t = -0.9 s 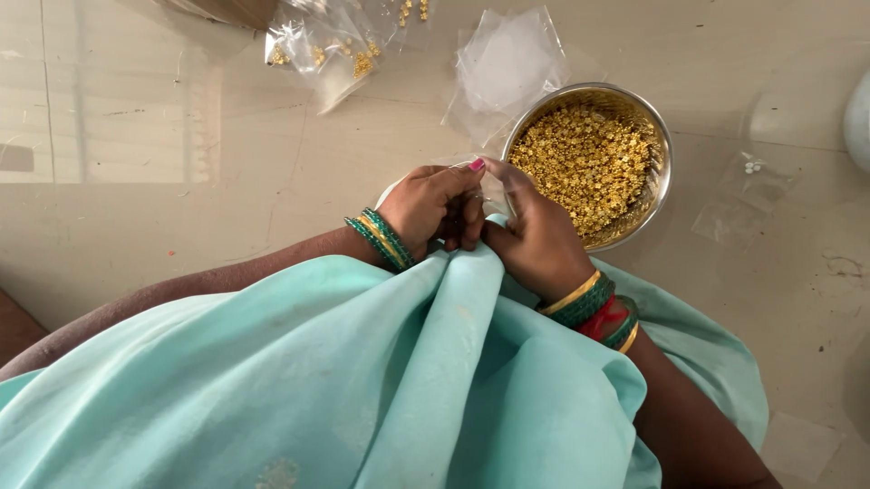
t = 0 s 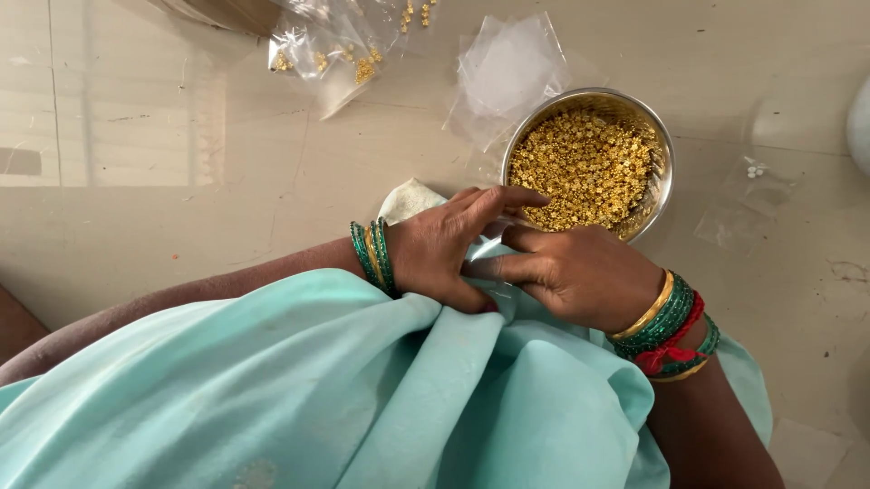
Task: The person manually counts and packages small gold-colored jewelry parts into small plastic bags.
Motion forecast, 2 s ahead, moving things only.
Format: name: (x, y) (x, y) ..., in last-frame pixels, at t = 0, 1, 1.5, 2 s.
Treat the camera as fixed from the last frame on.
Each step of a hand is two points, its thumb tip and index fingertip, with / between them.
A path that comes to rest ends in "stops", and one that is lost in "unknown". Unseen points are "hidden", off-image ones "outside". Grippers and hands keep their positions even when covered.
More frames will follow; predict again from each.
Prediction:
small clear plastic bag: (485, 250) (488, 226) (491, 226) (495, 221)
handful of small gold jewelry parts: hidden (545, 194) (588, 160) (579, 165)
left hand: (485, 306)/(541, 197) (487, 294)/(525, 189) (488, 295)/(524, 190) (490, 292)/(520, 179)
right hand: (528, 283)/(477, 276) (554, 196)/(545, 185) (633, 122)/(582, 135) (583, 166)/(579, 156)

